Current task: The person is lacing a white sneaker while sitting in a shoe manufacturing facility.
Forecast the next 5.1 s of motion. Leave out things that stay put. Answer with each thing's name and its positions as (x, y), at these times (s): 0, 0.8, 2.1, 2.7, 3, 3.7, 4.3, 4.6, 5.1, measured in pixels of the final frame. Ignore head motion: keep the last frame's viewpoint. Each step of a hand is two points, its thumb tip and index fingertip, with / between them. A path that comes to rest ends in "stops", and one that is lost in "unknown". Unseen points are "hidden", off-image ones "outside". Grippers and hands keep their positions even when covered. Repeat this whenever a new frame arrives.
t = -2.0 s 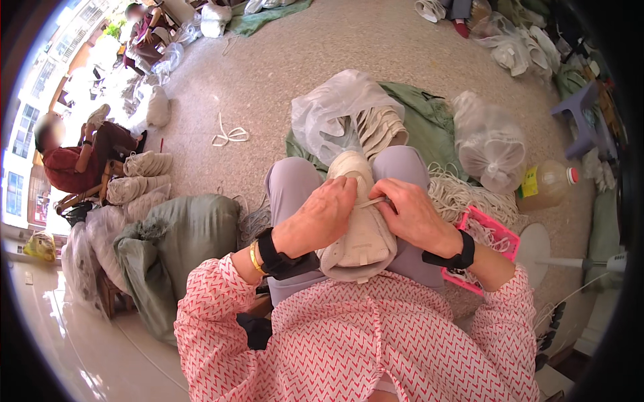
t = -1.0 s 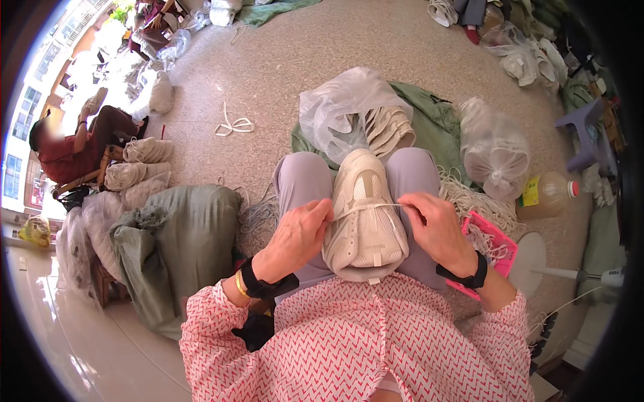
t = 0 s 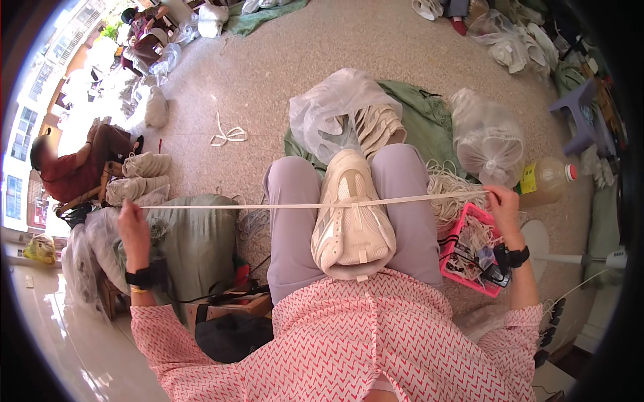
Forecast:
left hand: (137, 209)/(137, 209) (78, 278)/(80, 277) (87, 276)/(91, 277) (271, 279)/(268, 282) (306, 251)/(300, 253) (325, 210)/(322, 207) (334, 201)/(331, 200) (336, 202)/(332, 200) (338, 205)/(330, 202)
right hand: (490, 193)/(484, 187) (564, 185)/(560, 178) (563, 169)/(561, 179) (433, 226)/(423, 227) (398, 214)/(393, 211) (376, 193)/(368, 178) (370, 195)/(375, 189) stops

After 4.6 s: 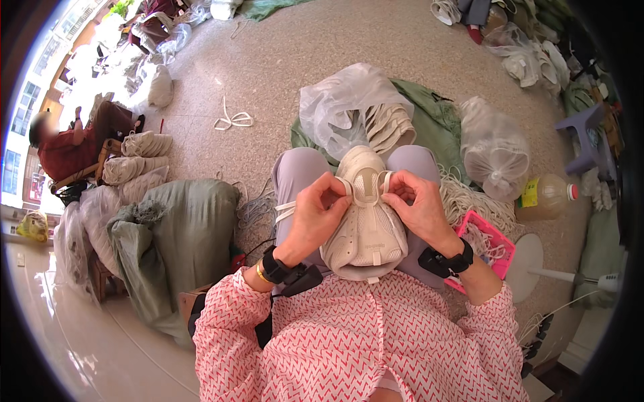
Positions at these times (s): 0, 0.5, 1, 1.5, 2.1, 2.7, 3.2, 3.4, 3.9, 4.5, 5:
left hand: (349, 197)/(345, 196) (351, 201)/(342, 198) (350, 199)/(345, 197) (369, 212)/(350, 195) (376, 215)/(358, 196) (372, 220)/(354, 206) (374, 222)/(355, 206) (373, 220)/(355, 205) (360, 226)/(349, 208) (355, 217)/(352, 200) (355, 210)/(351, 193)
right hand: (384, 195)/(389, 189) (384, 194)/(391, 188) (384, 202)/(391, 193) (390, 211)/(386, 199) (397, 205)/(395, 198) (391, 214)/(392, 208) (393, 217)/(392, 211) (391, 220)/(389, 215) (390, 216)/(384, 211) (383, 233)/(388, 225) (370, 212)/(369, 206)

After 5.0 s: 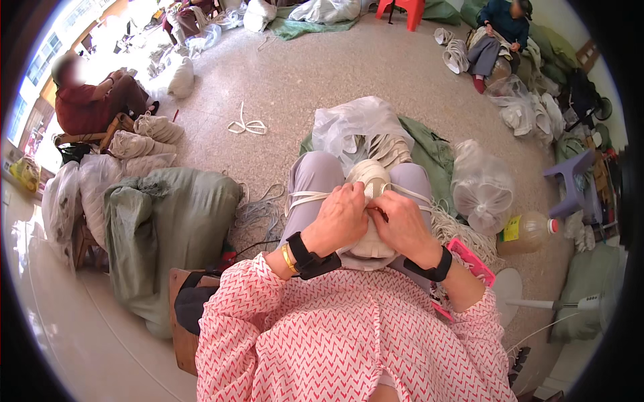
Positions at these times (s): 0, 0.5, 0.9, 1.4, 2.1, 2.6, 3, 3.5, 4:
white sneaker: (368, 213) (368, 216) (367, 215) (367, 216) (371, 215) (383, 226) stops
flat white shoelace: (375, 198) (376, 193) (379, 191) (379, 193) (375, 204) (401, 206) (402, 189) (395, 187) (384, 199)
left hand: (359, 210)/(358, 195) (362, 210)/(361, 198) (359, 213)/(363, 203) (357, 209)/(362, 201) (357, 204)/(363, 191) (392, 213)/(389, 202) (396, 192)/(395, 197) (392, 190)/(391, 194) (383, 214)/(381, 193)
right hand: (373, 211)/(372, 207) (369, 212)/(374, 206) (368, 212)/(373, 206) (367, 211)/(372, 209) (382, 220)/(386, 218) (423, 210)/(425, 215) (421, 177)/(415, 173) (409, 177)/(401, 172) (415, 169)/(413, 173)

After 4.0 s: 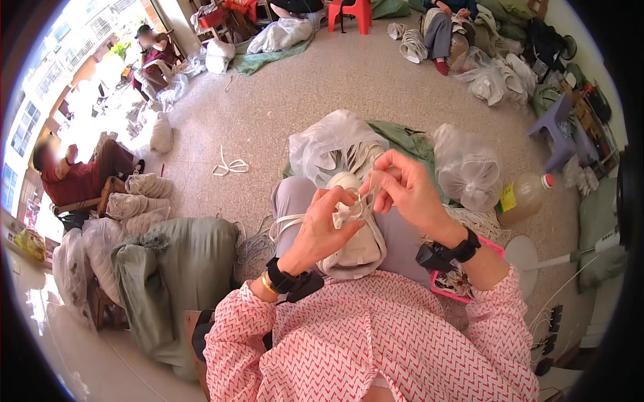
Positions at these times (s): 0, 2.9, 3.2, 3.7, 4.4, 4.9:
flat white shoelace: (354, 208) (363, 219) (361, 218) (360, 224) (346, 224) (345, 222)
left hand: (359, 222)/(352, 203) (360, 225)/(357, 217) (356, 221)/(351, 217) (333, 245)/(328, 240) (214, 251)/(210, 264) (324, 232)/(321, 227)

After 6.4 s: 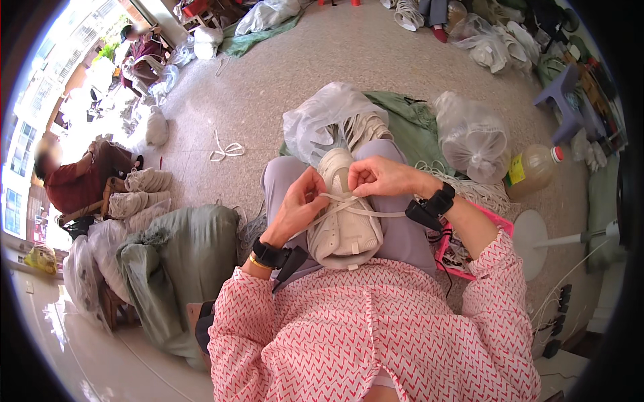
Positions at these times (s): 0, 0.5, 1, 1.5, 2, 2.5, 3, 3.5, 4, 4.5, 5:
left hand: (326, 198)/(321, 191) (328, 201)/(323, 192) (328, 196)/(323, 189) (325, 194)/(321, 188) (329, 202)/(328, 195) (337, 212)/(329, 208) (323, 227)/(314, 226) (328, 235)/(316, 233) (332, 237)/(317, 230) (324, 237)/(312, 232) (286, 237)/(283, 235)
right hand: (354, 193)/(353, 190) (358, 189)/(356, 187) (357, 183)/(356, 181) (371, 211)/(378, 211) (410, 214)/(415, 215) (369, 194)/(372, 187) (362, 193)/(364, 190) (363, 216)/(370, 207) (359, 216)/(363, 212) (365, 213)/(367, 211) (411, 220)/(411, 216)

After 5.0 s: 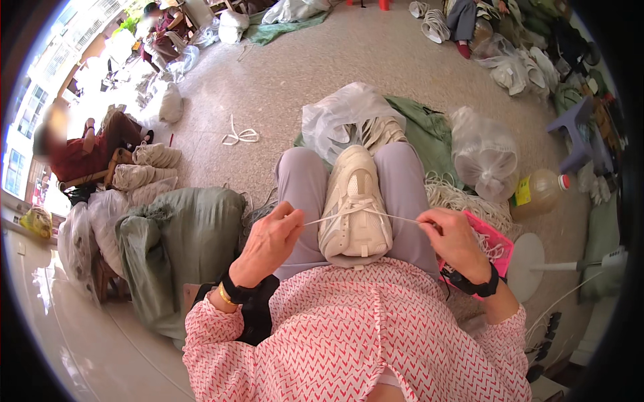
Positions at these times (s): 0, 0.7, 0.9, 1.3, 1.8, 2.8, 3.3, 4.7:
left hand: (300, 226)/(297, 223) (195, 209)/(193, 210) (174, 206)/(173, 208) (133, 198)/(134, 198) (108, 209)/(109, 209) (152, 179)/(153, 177) (291, 223)/(285, 223) (342, 203)/(337, 202)
right hand: (424, 225)/(424, 221) (513, 217)/(511, 211) (526, 211)/(525, 206) (556, 208)/(555, 202) (576, 208)/(575, 201) (548, 174)/(544, 177) (408, 234)/(401, 232) (393, 202)/(385, 194)

